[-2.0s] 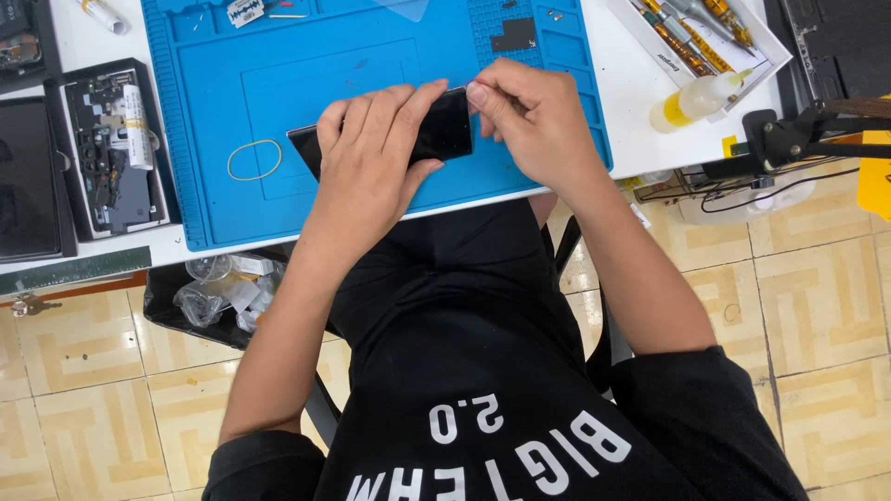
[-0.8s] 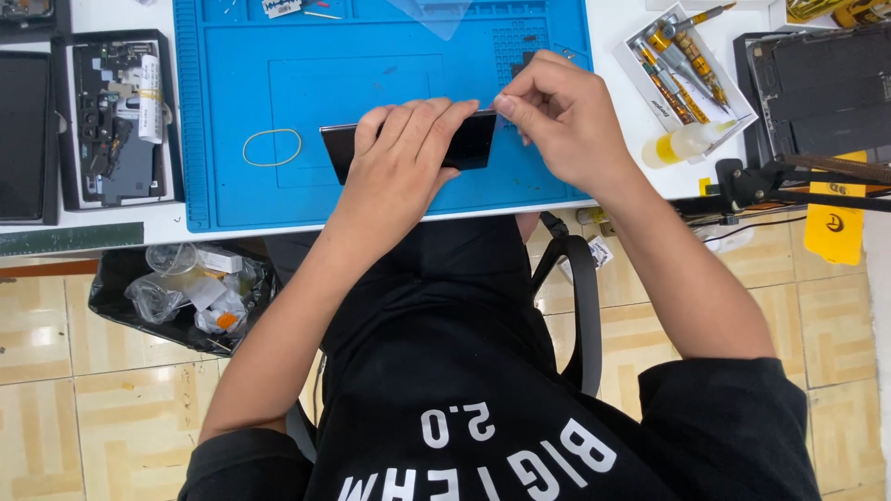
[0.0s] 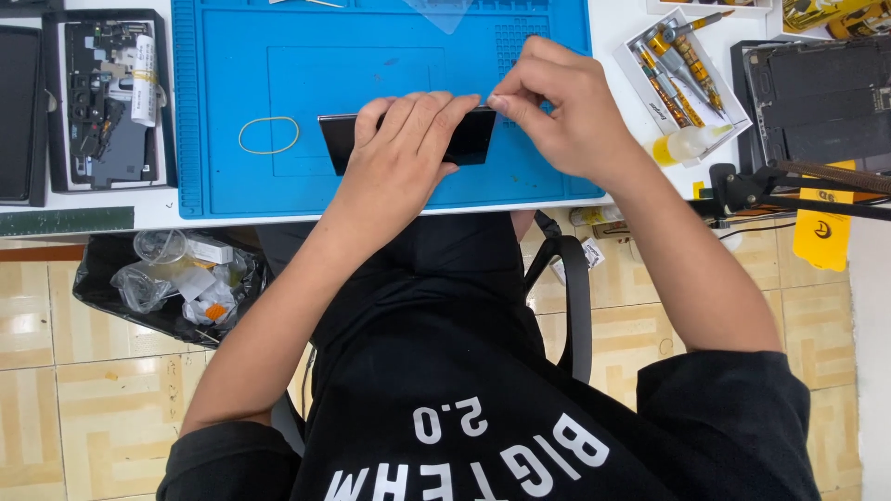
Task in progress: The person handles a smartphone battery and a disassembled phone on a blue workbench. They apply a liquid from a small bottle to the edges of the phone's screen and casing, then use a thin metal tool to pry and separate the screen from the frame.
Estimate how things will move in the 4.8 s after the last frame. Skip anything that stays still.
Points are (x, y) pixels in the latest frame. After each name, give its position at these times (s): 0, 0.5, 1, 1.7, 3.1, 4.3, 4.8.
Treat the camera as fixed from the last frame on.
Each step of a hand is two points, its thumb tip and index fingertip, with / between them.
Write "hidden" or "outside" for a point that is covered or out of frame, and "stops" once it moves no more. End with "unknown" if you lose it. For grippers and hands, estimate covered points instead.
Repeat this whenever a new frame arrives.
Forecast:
left hand: (453, 166)/(468, 96) (453, 164)/(468, 96) (457, 164)/(405, 87) (455, 164)/(402, 112) (451, 165)/(395, 113) (454, 167)/(397, 115) (454, 169)/(400, 121)
right hand: (490, 95)/(498, 104) (486, 92)/(495, 103) (484, 103)/(491, 109) (475, 99)/(484, 107) (475, 111)/(490, 113) (472, 111)/(481, 112) (467, 120)/(485, 121)

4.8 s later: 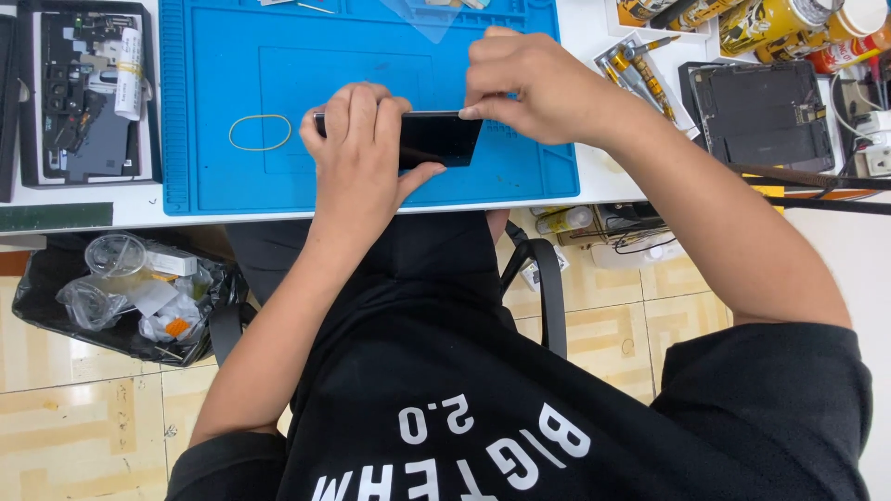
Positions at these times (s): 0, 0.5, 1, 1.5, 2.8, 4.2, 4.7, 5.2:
black-screen smartphone with open back: (398, 138) (397, 136) (409, 134) (421, 136) (406, 138) (377, 109) (374, 78) (362, 78)
small squeeze bottle with yellow band: (647, 146) (647, 146) (647, 146) (665, 147) (550, 141) (636, 140) stops
thin translucent purple pry sheet: hidden hidden (479, 105) (493, 100) (483, 102) hidden hidden (404, 157)
left hand: (446, 163)/(398, 114) (448, 162)/(398, 110) (458, 163)/(413, 108) (460, 164)/(431, 106) (440, 163)/(410, 111) (396, 105)/(332, 61) (407, 19)/outside outside/(359, 18)
right hand: (461, 115)/(477, 116) (458, 104)/(476, 107) (476, 106)/(486, 89) (637, 143)/(678, 135) (538, 155)/(544, 106) (456, 115)/(458, 120) (403, 158)/(423, 166) (397, 136)/(408, 166)

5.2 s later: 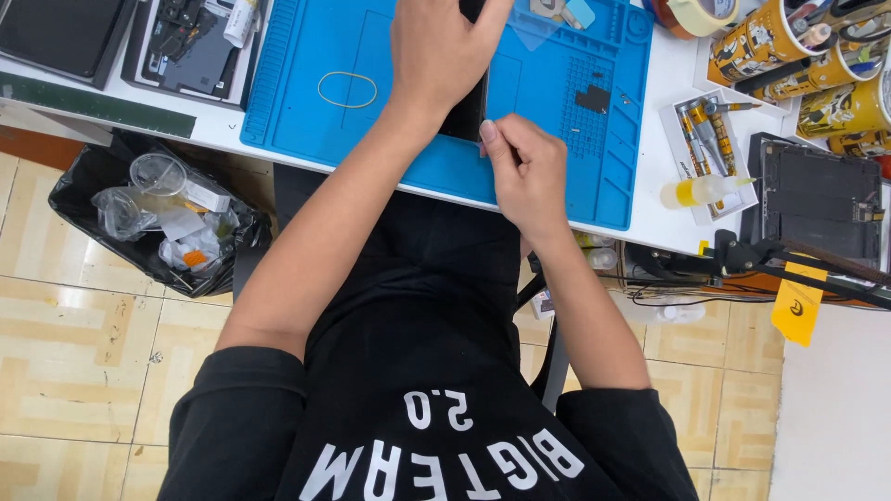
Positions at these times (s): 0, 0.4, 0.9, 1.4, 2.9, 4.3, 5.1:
black-screen smartphone with open back: (469, 63) (491, 75) (483, 75) (485, 77) (458, 69) (447, 66) (450, 66)
left hand: outside/(485, 7) (540, 16)/outside (527, 3)/outside (527, 5)/outside outside outside outside
right hand: (484, 125)/(483, 157) (481, 138)/(484, 168) (486, 130)/(488, 166) (495, 131)/(505, 167) (491, 114)/(512, 150) (486, 99)/(507, 144) (475, 100)/(508, 133)

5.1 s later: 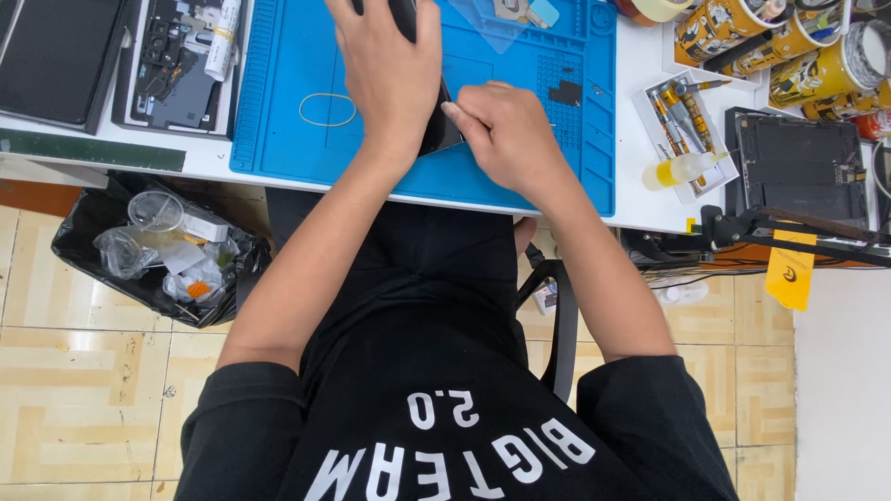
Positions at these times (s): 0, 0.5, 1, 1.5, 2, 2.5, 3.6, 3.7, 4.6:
black-screen smartphone with open back: (422, 77) (418, 75) (423, 79) (424, 79) (421, 82) (435, 77) (442, 83) (435, 81) (432, 76)
left hand: outside outside (422, 1)/outside outside outside outside (452, 12)/outside (442, 6)/outside outside
right hand: (449, 106)/(484, 134) (451, 96)/(480, 133) (450, 105)/(486, 132) (453, 98)/(483, 131) (457, 101)/(483, 141) (466, 115)/(504, 140) (470, 128)/(488, 158) (465, 124)/(484, 153) (464, 118)/(499, 146)

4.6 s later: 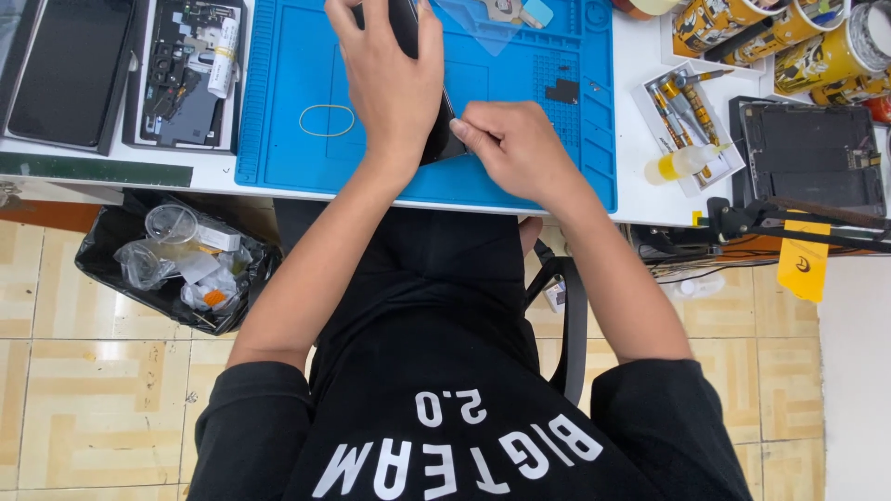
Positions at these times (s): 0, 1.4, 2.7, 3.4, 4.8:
black-screen smartphone with open back: (422, 84) (385, 84) (457, 120) (473, 106) (476, 98)
left hand: (424, 7)/outside (373, 21)/(367, 5) (416, 175)/(264, 68) (520, 140)/(434, 35) (512, 140)/(457, 42)
right hand: (455, 123)/(491, 148) (445, 144)/(459, 161) (549, 178)/(530, 172) (530, 105)/(526, 101) (531, 91)/(543, 109)

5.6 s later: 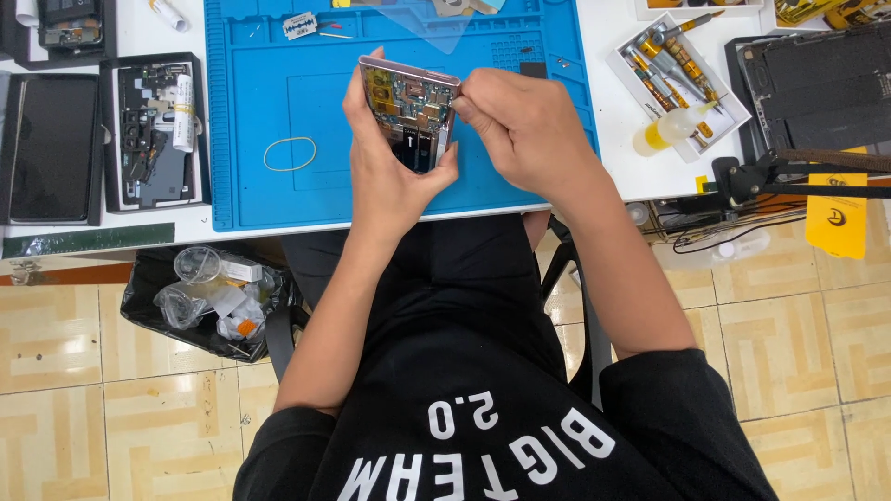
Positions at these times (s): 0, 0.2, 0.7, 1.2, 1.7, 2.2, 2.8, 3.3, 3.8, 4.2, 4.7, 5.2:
black-screen smartphone with open back: (411, 111) (394, 103) (380, 167) (393, 170) (375, 161) (370, 156) (365, 147) (368, 143) (364, 133) (383, 120) (420, 108) (403, 104)
small squeeze bottle with yellow band: (670, 129) (670, 129) (670, 129) (653, 129) (403, 193) (408, 193) (409, 179) (416, 131) (520, 111) (656, 116) (645, 115) (645, 115)
thin translucent purple pry sheet: hidden (440, 105) (306, 114) (344, 131) hidden hidden hidden hidden hidden hidden (474, 127) hidden
left hand: (461, 145)/(371, 63) (447, 139)/(350, 51) (351, 178)/(426, 87) (398, 173)/(423, 139) (399, 166)/(351, 110) (399, 169)/(335, 96) (402, 150)/(332, 90) (405, 141)/(323, 79) (415, 132)/(280, 79) (441, 128)/(358, 70) (473, 122)/(416, 59) (449, 133)/(303, 75)
right hand: (460, 100)/(479, 120) (452, 144)/(464, 78) (685, 107)/(739, 107) (626, 137)/(675, 109) (383, 207)/(375, 150) (386, 209)/(380, 148) (384, 192)/(375, 133) (384, 147)/(402, 138) (488, 127)/(477, 76) (632, 124)/(676, 95) (466, 158)/(475, 120) (461, 100)/(458, 100)

